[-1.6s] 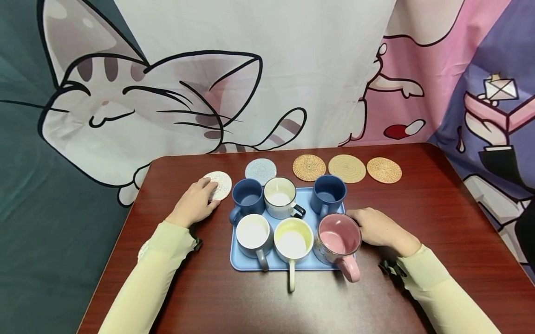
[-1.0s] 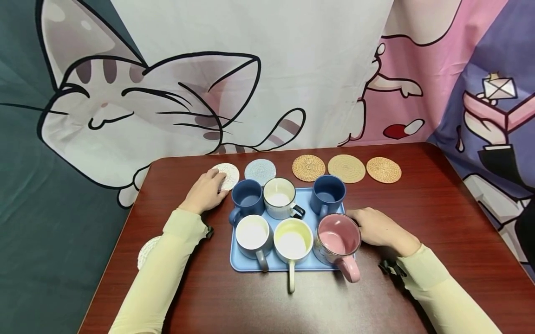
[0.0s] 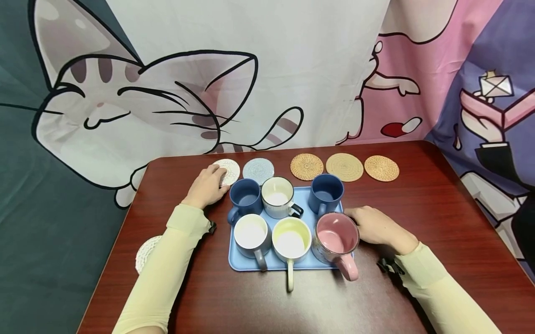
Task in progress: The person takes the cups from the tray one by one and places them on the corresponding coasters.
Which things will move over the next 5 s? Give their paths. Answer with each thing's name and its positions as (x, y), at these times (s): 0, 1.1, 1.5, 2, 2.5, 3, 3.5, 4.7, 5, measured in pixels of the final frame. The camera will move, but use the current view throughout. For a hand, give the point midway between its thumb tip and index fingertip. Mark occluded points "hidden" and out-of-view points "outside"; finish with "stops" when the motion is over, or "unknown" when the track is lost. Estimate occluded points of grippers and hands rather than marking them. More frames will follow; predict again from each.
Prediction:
cream woven coaster: (152, 254) (152, 254) (152, 254) (152, 254) (152, 254) (156, 253) (157, 252) (177, 214) (182, 204)
left hand: (225, 178) (220, 182) (210, 190) (193, 214) (174, 236) (163, 254) (164, 253) (182, 216) (188, 205)

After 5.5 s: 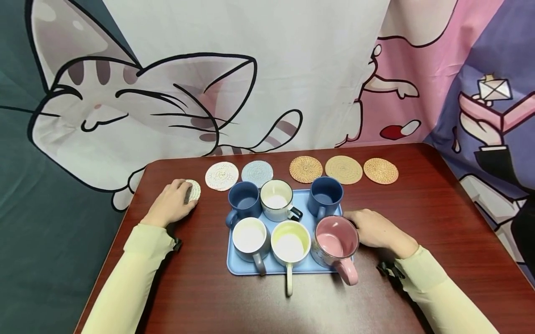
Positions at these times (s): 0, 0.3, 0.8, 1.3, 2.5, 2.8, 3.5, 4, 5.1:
cream woven coaster: (185, 193) (187, 185) (188, 181) stops
left hand: (190, 192) (192, 185) (193, 179) (194, 177) (214, 227) (226, 253) (267, 274) (262, 268) (236, 276)

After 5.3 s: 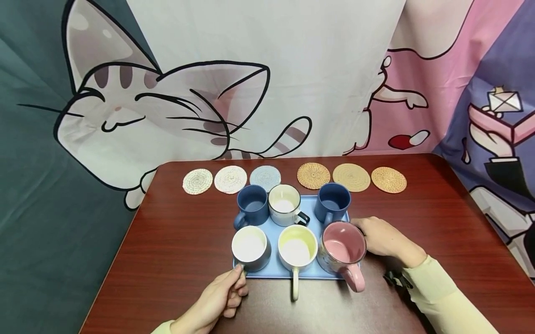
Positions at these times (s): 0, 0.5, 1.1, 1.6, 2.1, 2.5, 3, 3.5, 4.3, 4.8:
gray mug with white interior: (252, 249) (245, 250) (213, 239) (188, 199) (183, 176) (192, 173) stops
left hand: (238, 279) (221, 284) (181, 265) (165, 221) (169, 194) (178, 189) (180, 188) (182, 189) (183, 192) (213, 211)

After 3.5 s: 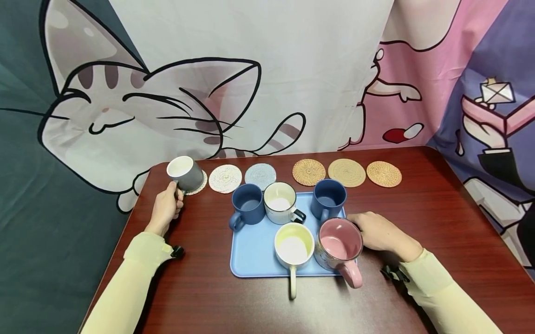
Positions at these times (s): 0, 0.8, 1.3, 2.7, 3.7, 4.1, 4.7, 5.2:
dark blue mug: (248, 204) (248, 204) (248, 204) (249, 203) (247, 203) (244, 199) (233, 182) (221, 172)
left hand: (176, 190) (177, 193) (208, 212) (236, 222) (231, 218) (225, 215) (217, 195) (208, 184)

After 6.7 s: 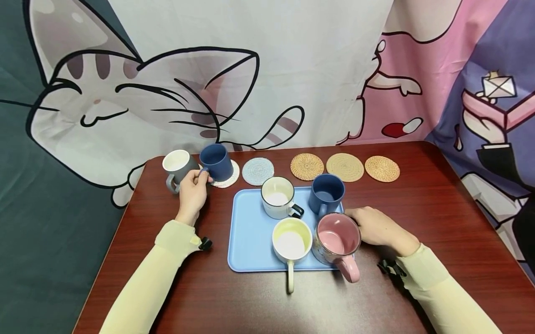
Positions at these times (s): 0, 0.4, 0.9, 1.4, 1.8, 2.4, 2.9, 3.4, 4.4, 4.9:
pale yellow mug: (292, 241) (292, 241) (292, 241) (292, 241) (292, 241) (292, 241) (292, 241) (292, 241) (282, 235) (277, 235)
left hand: (204, 174) (198, 173) (209, 184) (227, 203) (247, 224) (274, 259) (286, 279) (294, 290) (255, 256) (245, 245)

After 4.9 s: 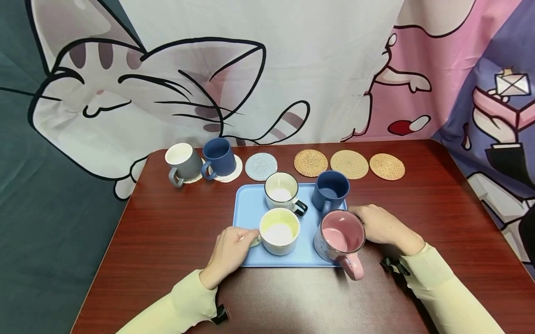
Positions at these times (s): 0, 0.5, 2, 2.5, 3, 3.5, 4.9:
pale yellow mug: (279, 231) (273, 230) (260, 227) (257, 227) (256, 226) (246, 218) (249, 164)
left hand: (248, 241) (239, 235) (229, 228) (227, 231) (226, 230) (217, 223) (224, 181)

